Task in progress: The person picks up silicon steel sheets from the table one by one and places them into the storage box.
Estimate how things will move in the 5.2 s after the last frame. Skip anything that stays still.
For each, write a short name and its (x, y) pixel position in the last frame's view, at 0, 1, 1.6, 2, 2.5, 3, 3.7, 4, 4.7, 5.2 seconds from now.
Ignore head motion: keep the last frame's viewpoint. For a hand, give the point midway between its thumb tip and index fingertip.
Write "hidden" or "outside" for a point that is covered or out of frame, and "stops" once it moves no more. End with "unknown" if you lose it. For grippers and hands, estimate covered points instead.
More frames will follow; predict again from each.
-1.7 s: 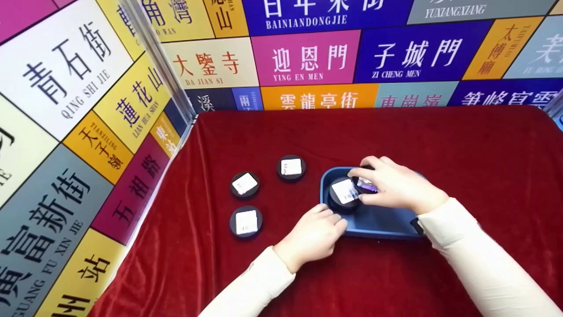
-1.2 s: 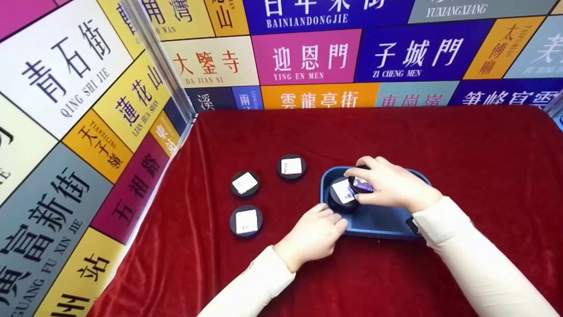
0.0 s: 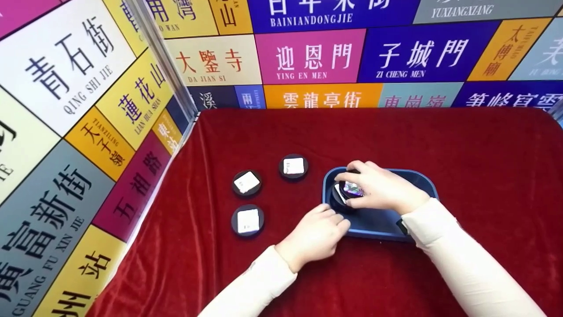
right hand: (347, 188) (341, 189) (340, 188) (341, 186) (349, 182) (355, 181) (370, 189) (374, 193) (383, 201) (397, 213)

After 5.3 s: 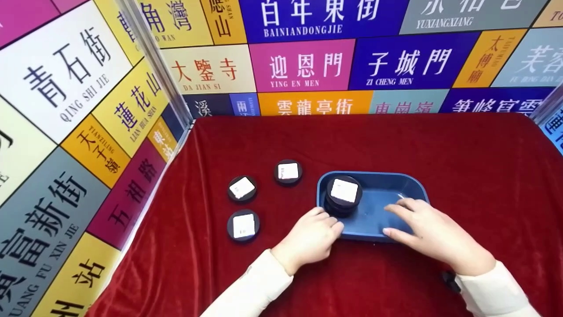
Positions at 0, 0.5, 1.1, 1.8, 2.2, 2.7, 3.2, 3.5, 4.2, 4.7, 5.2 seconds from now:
right hand: (390, 217) (398, 224) (405, 235) (413, 241) (413, 241) (414, 241) (415, 241) (413, 241) stops

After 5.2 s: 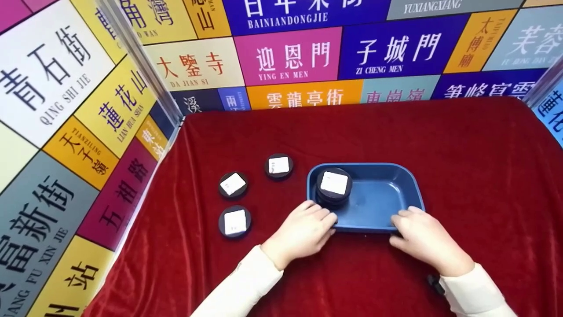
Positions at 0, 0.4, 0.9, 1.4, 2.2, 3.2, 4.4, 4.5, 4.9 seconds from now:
left hand: (336, 222) (339, 220) (342, 224) (343, 221) (331, 210) (315, 189) (298, 170) (297, 169) (294, 167)

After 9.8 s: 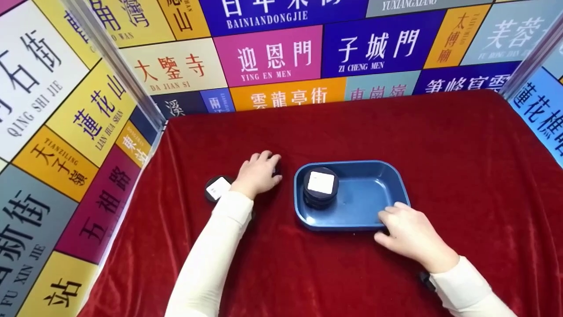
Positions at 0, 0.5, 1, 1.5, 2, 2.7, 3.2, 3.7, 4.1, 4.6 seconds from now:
black round disc with white label: (268, 166) (268, 166) (268, 166) (270, 167) (270, 168) (271, 167) (274, 164) (280, 159) (286, 157) (294, 157)
left hand: (286, 162) (286, 163) (286, 164) (286, 165) (284, 168) (286, 168) (291, 164) (297, 159) (303, 156) (312, 155)

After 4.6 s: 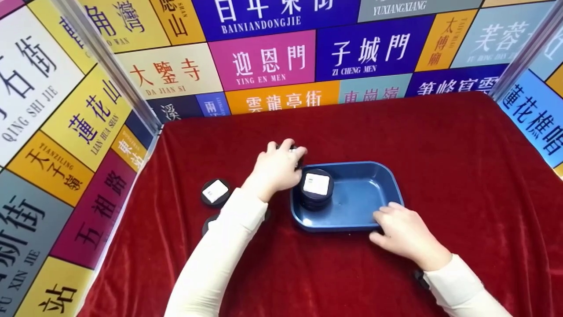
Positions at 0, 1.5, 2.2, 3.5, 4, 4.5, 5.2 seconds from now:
black round disc with white label: (289, 158) (319, 163) (335, 167) (356, 181) (359, 184) (361, 187) (360, 192)
left hand: (307, 157) (336, 163) (354, 171) (373, 187) (376, 189) (376, 191) (376, 198)

